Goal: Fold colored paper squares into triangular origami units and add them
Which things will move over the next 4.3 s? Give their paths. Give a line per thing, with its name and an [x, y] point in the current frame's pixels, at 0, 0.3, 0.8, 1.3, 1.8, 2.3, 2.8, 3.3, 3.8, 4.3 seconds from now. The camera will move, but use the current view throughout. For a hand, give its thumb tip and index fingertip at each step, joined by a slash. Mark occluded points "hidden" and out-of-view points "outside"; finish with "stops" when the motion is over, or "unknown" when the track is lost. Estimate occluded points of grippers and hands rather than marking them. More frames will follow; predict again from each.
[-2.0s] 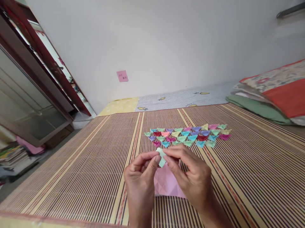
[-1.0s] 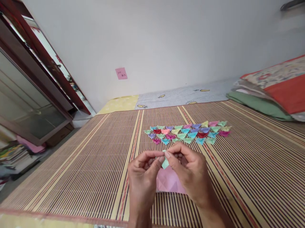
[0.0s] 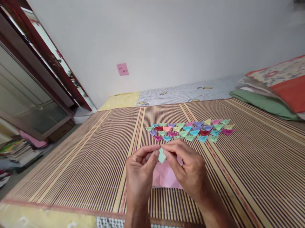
light green origami piece: [162, 156] [160, 154] [158, 154] [159, 153] [157, 152] [155, 151] [158, 149] [163, 150] [161, 147] [163, 156]
left hand: [160, 150]/[159, 146] [159, 150]/[155, 145] [156, 149]/[158, 148] [160, 154]/[159, 150] [159, 153]/[154, 145] [157, 151]/[150, 145] [160, 148]/[155, 143] [162, 150]/[160, 156] [157, 147]/[157, 147] [163, 156]/[160, 155]
right hand: [167, 150]/[159, 151] [166, 153]/[160, 155] [166, 152]/[163, 160] [164, 154]/[164, 162] [163, 153]/[164, 158] [160, 152]/[161, 158] [164, 150]/[165, 159] [168, 150]/[166, 159] [167, 149]/[163, 156] [166, 158]/[158, 156]

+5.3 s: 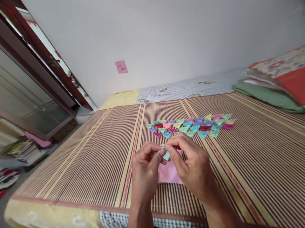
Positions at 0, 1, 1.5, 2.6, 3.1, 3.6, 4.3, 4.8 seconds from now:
light green origami piece: [166, 154] [165, 148] [166, 148] [177, 157] [180, 164] [179, 167] [176, 162] [176, 159]
left hand: [165, 148]/[167, 154] [163, 146]/[162, 147] [162, 145]/[164, 146] [177, 151]/[178, 156] [182, 156]/[184, 162] [181, 158]/[183, 160] [176, 153]/[176, 158] [172, 152]/[173, 152]
right hand: [169, 144]/[168, 153] [176, 143]/[175, 148] [176, 144]/[171, 148] [183, 152]/[182, 160] [182, 159]/[187, 168] [180, 158]/[187, 168] [182, 157]/[184, 165] [184, 158]/[184, 165]

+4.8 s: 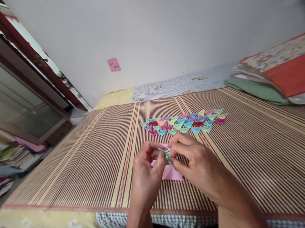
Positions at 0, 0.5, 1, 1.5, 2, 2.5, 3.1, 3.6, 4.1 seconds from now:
light green origami piece: [167, 157] [165, 157] [168, 158] [165, 160] [167, 162] [167, 162] [163, 154] [162, 151] [166, 149]
left hand: [163, 150]/[164, 151] [161, 148]/[159, 148] [166, 152]/[163, 153] [164, 150]/[161, 151] [168, 151]/[167, 154] [167, 152]/[167, 150] [160, 146]/[161, 147] [158, 144]/[159, 145] [164, 146]/[164, 145]
right hand: [175, 155]/[174, 162] [172, 154]/[170, 158] [170, 159]/[171, 160] [167, 162]/[168, 165] [172, 155]/[173, 164] [172, 155]/[173, 164] [173, 145]/[174, 151] [170, 150]/[169, 152] [174, 146]/[173, 149]

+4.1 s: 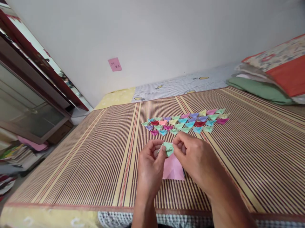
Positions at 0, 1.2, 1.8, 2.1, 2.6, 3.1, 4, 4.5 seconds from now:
light green origami piece: [168, 149] [169, 156] [169, 155] [165, 151] [157, 145] [160, 140] [160, 149] [157, 151]
left hand: [166, 145]/[166, 144] [167, 146]/[167, 144] [166, 155]/[174, 154] [162, 151]/[168, 152] [159, 144]/[159, 144] [161, 143]/[162, 142] [155, 148]/[160, 153] [154, 149]/[157, 152]
right hand: [176, 145]/[176, 148] [171, 148]/[170, 154] [174, 150]/[171, 155] [172, 148]/[168, 149] [162, 147]/[163, 151] [162, 143]/[165, 148] [170, 148]/[169, 150] [165, 149]/[161, 155]

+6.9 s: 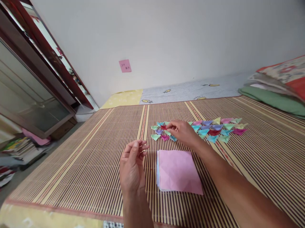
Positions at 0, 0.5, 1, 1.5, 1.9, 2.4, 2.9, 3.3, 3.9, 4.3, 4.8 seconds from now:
pink paper square: [178, 170] [178, 170] [178, 170] [178, 170] [178, 170] [175, 165] [182, 155] [181, 145] [181, 143] [175, 134] [173, 136]
left hand: [138, 141]/[139, 142] [136, 142]/[136, 142] [138, 141]/[138, 141] [139, 141]/[139, 141] [144, 140]/[144, 141] [147, 140]/[146, 141] [148, 139]/[150, 139] [171, 146]/[164, 138] [168, 143]/[164, 148] [161, 140]/[160, 146] [160, 139]/[150, 136]
right hand: [168, 129]/[167, 131] [174, 170]/[169, 165] [167, 145]/[166, 151] [183, 191]/[173, 180] [183, 189]/[180, 187] [183, 176]/[184, 186] [197, 152]/[195, 161] [201, 135]/[196, 145] [199, 138]/[199, 144] [197, 138]/[196, 145] [191, 141]/[193, 144]

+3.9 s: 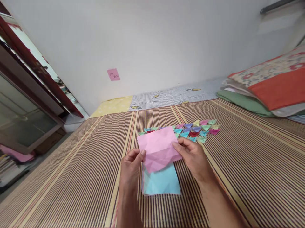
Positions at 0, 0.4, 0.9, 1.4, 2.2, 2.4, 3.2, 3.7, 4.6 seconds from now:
pink paper square: [159, 149] [153, 142] [152, 144] [150, 147] [159, 151] [160, 149] [149, 149] [148, 150] [149, 147]
left hand: [146, 151]/[144, 156] [140, 149]/[140, 154] [138, 148]/[130, 145] [151, 148]/[148, 147] [145, 148]/[143, 149] [144, 147]/[142, 148] [149, 148]/[146, 146] [148, 148]/[147, 145] [156, 148]/[156, 148]
right hand: [172, 143]/[173, 149] [170, 144]/[171, 150] [166, 147]/[169, 149] [165, 147]/[169, 147] [168, 145]/[170, 148] [170, 143]/[171, 147] [170, 144]/[169, 145] [167, 157]/[157, 151] [164, 148]/[167, 155]

